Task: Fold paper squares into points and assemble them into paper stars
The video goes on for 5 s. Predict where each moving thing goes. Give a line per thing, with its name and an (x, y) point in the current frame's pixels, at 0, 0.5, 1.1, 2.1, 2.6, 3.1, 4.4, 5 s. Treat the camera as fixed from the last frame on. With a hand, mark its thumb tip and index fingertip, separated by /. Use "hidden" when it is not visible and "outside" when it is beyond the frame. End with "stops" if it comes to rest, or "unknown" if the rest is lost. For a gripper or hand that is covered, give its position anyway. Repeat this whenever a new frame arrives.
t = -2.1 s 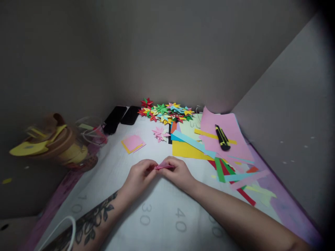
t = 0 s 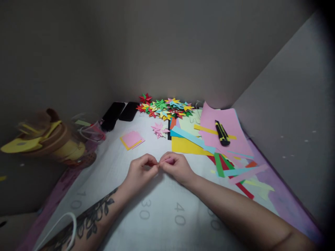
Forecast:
small folded pink paper: (168, 161) (158, 153) (166, 150) (163, 150) (155, 164) (158, 161) (159, 160) (160, 155)
left hand: (156, 166)/(156, 167) (152, 156)/(148, 155) (158, 162)/(154, 156) (151, 155)/(149, 155) (154, 162)/(151, 152) (153, 163)/(156, 162) (152, 164)/(154, 164) (156, 162)/(153, 165)
right hand: (162, 164)/(161, 166) (166, 151)/(167, 148) (163, 155)/(165, 158) (165, 152)/(162, 154) (161, 164)/(158, 155) (162, 160)/(159, 160) (163, 161)/(161, 162) (162, 157)/(165, 157)

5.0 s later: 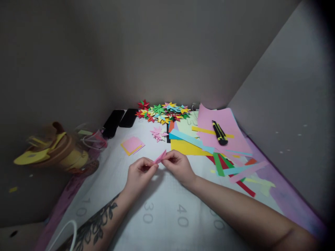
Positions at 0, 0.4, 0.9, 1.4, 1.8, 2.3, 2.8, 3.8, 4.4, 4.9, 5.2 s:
small folded pink paper: (160, 158) (161, 159) (157, 163) (159, 162) (160, 161) (159, 161) (160, 162) (158, 163) (159, 171) (153, 162) (154, 162)
left hand: (156, 165)/(153, 169) (158, 165)/(152, 163) (157, 165)/(152, 163) (156, 167)/(155, 166) (157, 166)/(155, 167) (156, 166)/(151, 161) (157, 166)/(158, 164) (156, 166)/(156, 171) (158, 169)/(158, 175) (151, 162)/(150, 166) (153, 163)/(152, 168)
right hand: (162, 160)/(164, 161) (164, 160)/(169, 157) (161, 164)/(167, 160) (161, 163)/(167, 156) (161, 163)/(167, 156) (161, 162)/(168, 155) (162, 163)/(168, 156) (160, 164)/(165, 156) (163, 167)/(166, 159) (162, 165)/(166, 157) (163, 162)/(167, 154)

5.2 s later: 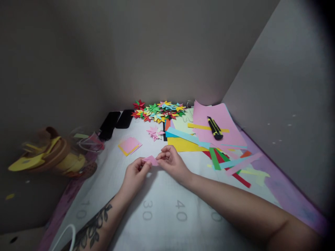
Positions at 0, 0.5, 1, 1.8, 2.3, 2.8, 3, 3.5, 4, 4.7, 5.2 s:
small folded pink paper: (151, 161) (156, 166) (154, 164) (155, 161) (157, 164) (156, 165) (156, 166) (156, 167) (157, 163) (157, 168) (156, 170)
left hand: (150, 161)/(149, 167) (149, 163)/(150, 167) (153, 165)/(153, 163) (149, 162)/(150, 162) (152, 163)/(152, 164) (151, 165)/(152, 163) (151, 166)/(152, 164) (153, 168)/(154, 166) (153, 165)/(152, 162) (155, 169)/(154, 166) (154, 169)/(156, 169)
right hand: (159, 160)/(163, 152) (157, 171)/(153, 159) (161, 162)/(157, 162) (158, 156)/(156, 159) (158, 162)/(158, 158) (158, 162)/(159, 160) (157, 164)/(157, 164) (158, 166)/(157, 167) (160, 160)/(159, 159) (157, 166)/(157, 168) (158, 169)/(157, 171)

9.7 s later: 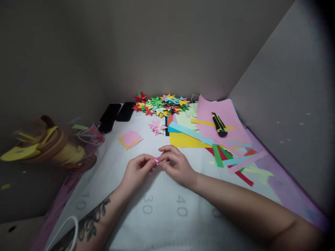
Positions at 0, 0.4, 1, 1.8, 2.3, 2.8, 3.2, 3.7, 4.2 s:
small folded pink paper: (157, 160) (158, 160) (158, 160) (159, 166) (160, 168) stops

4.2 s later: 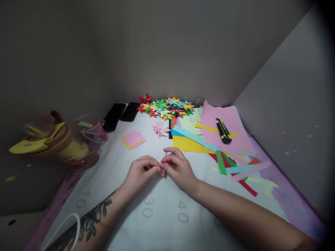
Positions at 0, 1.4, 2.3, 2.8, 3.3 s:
small folded pink paper: (162, 172) (161, 171) (162, 162) (161, 168) (159, 166)
left hand: (161, 168)/(162, 171) (158, 164)/(161, 169) (160, 163)/(160, 164) (158, 164)/(159, 169) (155, 162)/(155, 167)
right hand: (164, 164)/(162, 165) (164, 166)/(163, 171) (165, 160)/(167, 155) (163, 164)/(163, 167) (162, 163)/(161, 166)

